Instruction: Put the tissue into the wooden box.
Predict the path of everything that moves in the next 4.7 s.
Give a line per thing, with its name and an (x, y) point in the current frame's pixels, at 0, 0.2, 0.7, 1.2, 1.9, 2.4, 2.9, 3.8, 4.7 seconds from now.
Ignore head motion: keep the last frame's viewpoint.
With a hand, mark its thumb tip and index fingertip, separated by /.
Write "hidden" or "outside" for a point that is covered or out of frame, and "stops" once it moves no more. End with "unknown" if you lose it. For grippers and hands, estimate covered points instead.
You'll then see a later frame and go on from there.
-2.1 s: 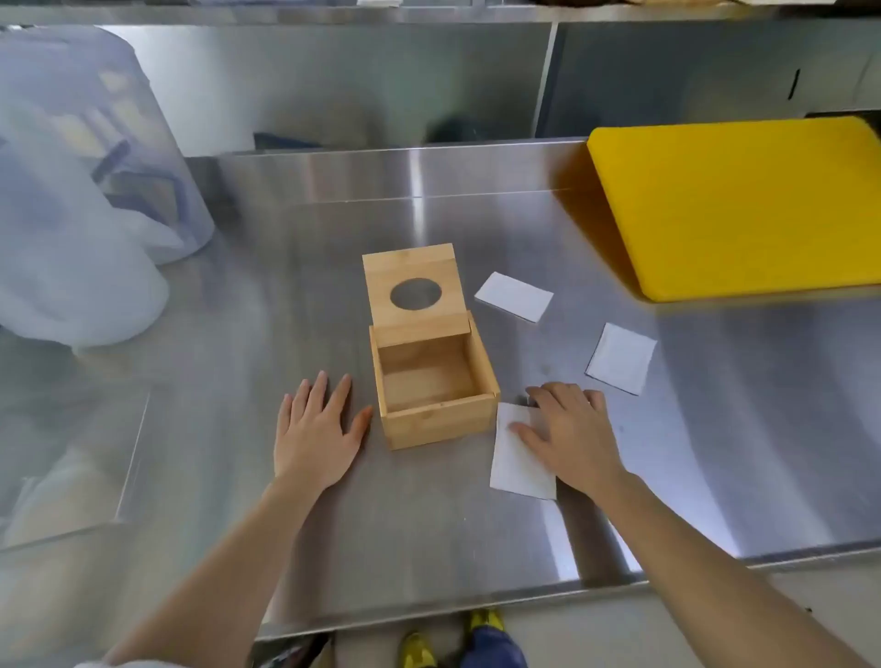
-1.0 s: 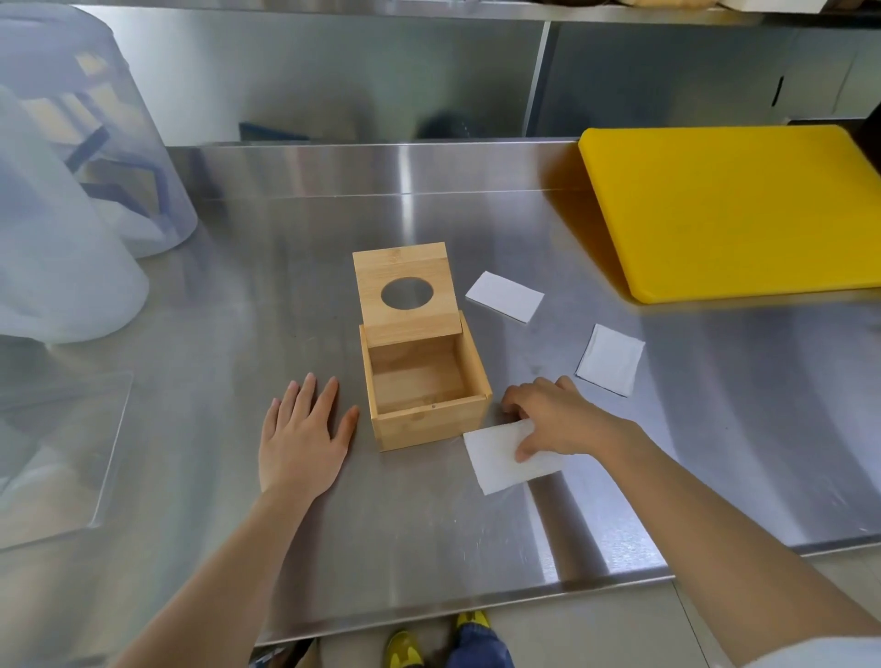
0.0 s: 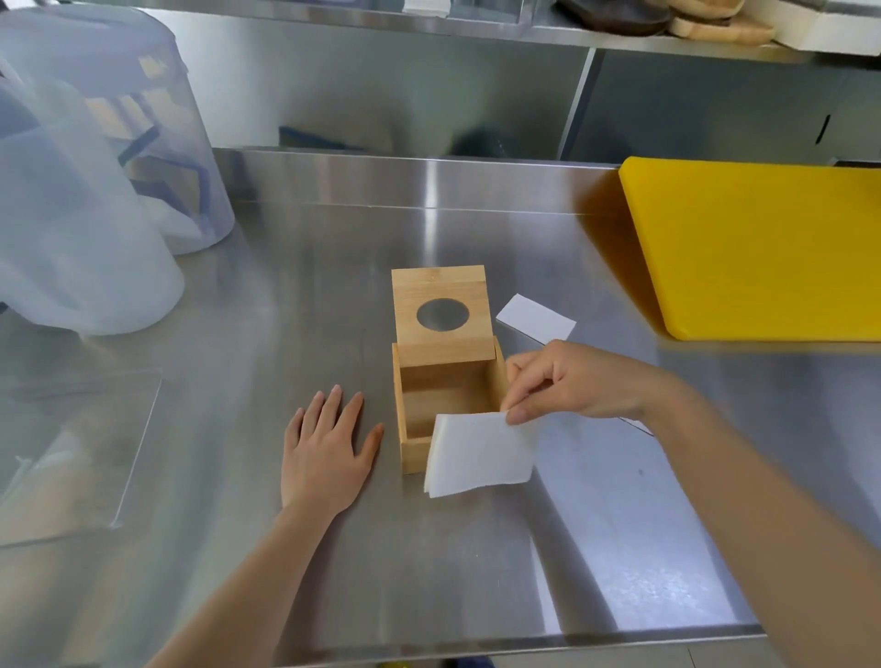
white folded tissue: (480, 452) (455, 436) (436, 422) (449, 420) (449, 420) (449, 420) (449, 420) hidden hidden
white folded tissue: (535, 320) (535, 320) (535, 320) (535, 320) (535, 328) (542, 327) (541, 396) (437, 426) (441, 418)
right hand: (500, 418)/(494, 425) (454, 400)/(454, 409) (456, 391)/(464, 404) (495, 316)/(490, 328) (526, 335)/(549, 317) (545, 305)/(546, 316) (530, 360)/(535, 364) (431, 394)/(448, 404) (645, 396)/(688, 408)

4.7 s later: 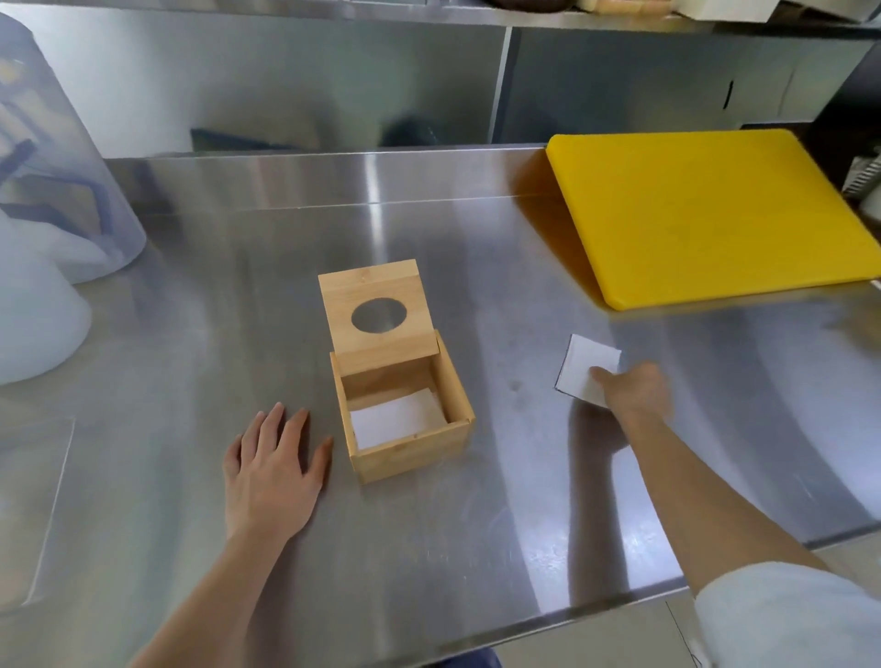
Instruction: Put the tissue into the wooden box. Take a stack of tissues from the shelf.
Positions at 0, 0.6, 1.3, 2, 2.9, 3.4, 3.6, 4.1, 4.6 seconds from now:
white folded tissue: (586, 369) (565, 364) (469, 431) (384, 423) hidden hidden hidden hidden hidden
stack of white tissues: outside outside outside outside outside outside outside outside (320, 17)
left hand: (322, 443)/(302, 421) (323, 439)/(301, 418) (324, 436)/(301, 415) (323, 435)/(302, 414) (304, 190)/(291, 178) outside outside outside outside/(302, 30)
right hand: (590, 369)/(631, 375) (580, 365)/(586, 363) (486, 400)/(477, 404) (411, 389)/(411, 404) (381, 175)/(379, 174) outside outside outside outside

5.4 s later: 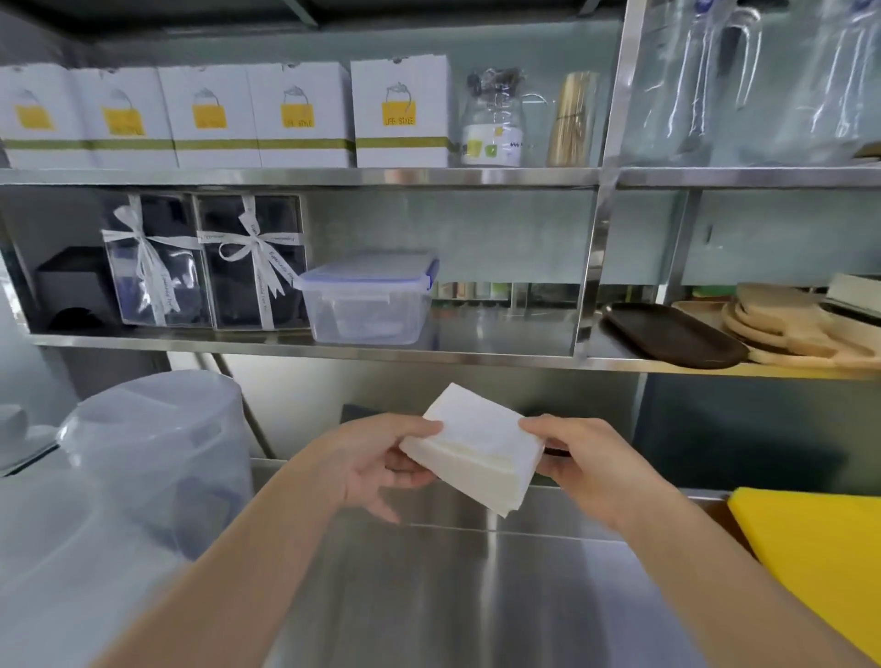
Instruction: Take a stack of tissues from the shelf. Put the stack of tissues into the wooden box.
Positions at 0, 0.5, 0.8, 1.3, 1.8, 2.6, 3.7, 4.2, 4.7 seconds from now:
stack of white tissues: (475, 448) outside outside outside outside outside outside outside outside
left hand: (445, 437)/(438, 442) (412, 655)/(408, 650) outside outside outside outside outside outside outside
right hand: (520, 426)/(505, 436) (516, 655)/(510, 655) outside outside outside outside outside outside outside

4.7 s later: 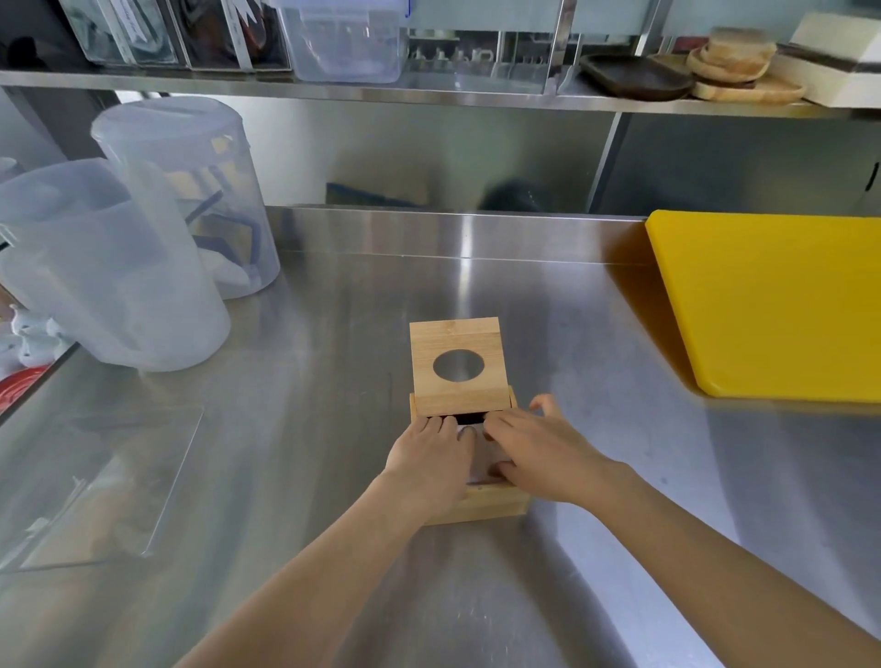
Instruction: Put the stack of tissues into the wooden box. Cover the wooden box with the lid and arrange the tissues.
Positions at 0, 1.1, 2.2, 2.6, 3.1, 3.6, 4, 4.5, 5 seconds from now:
wooden lid with oval hole: (458, 365) (458, 365) (457, 365) (459, 371) (471, 427) (468, 448) stops
left hand: (458, 446)/(460, 429) (454, 499)/(441, 481) (420, 379)/(419, 379) (424, 391)/(421, 393) (399, 425)/(426, 412) (447, 450)/(429, 404) (456, 466)/(440, 419) (495, 472)/(442, 424) (496, 471)/(446, 418)
right hand: (496, 447)/(495, 440) (495, 463)/(527, 465) (490, 374)/(485, 371) (492, 379)/(491, 381) (528, 415)/(502, 414) (489, 441)/(480, 403) (502, 458)/(481, 405) (489, 455)/(480, 432) (475, 457)/(452, 439)

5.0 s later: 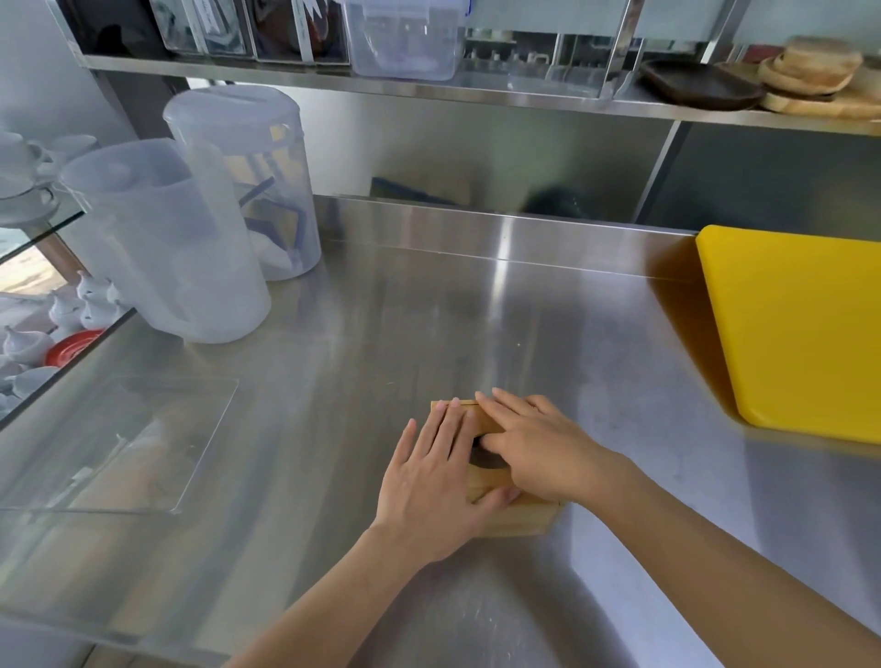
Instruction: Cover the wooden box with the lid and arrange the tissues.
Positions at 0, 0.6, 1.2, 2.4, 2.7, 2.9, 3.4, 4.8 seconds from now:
stack of white tissues: hidden hidden (479, 457) (490, 454) (495, 456) (496, 457) (503, 457) (518, 436)
left hand: (516, 474)/(470, 416) (515, 477)/(472, 410) (518, 475)/(478, 413) (489, 454)/(464, 445) (486, 450)/(461, 450) (496, 447)/(465, 446) (496, 441)/(472, 447) (484, 430)/(464, 436)
right hand: (495, 458)/(473, 438) (491, 448)/(480, 445) (488, 440)/(490, 448) (498, 446)/(506, 450) (501, 449)/(489, 428) (492, 461)/(485, 450) (474, 478)/(495, 462) (513, 416)/(515, 427)

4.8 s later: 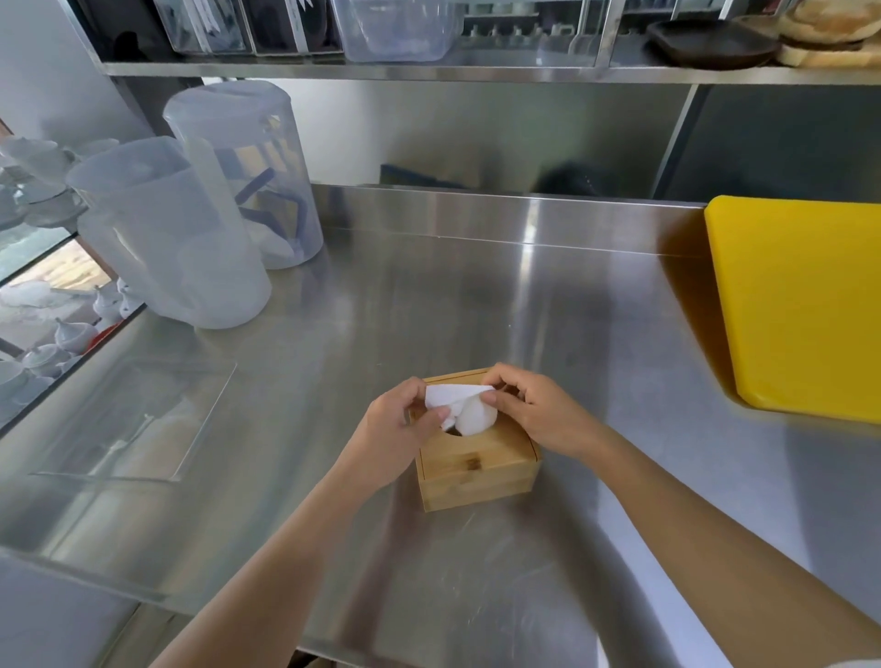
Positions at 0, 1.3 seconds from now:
left hand: (447, 406)/(431, 413) (423, 400)/(423, 402)

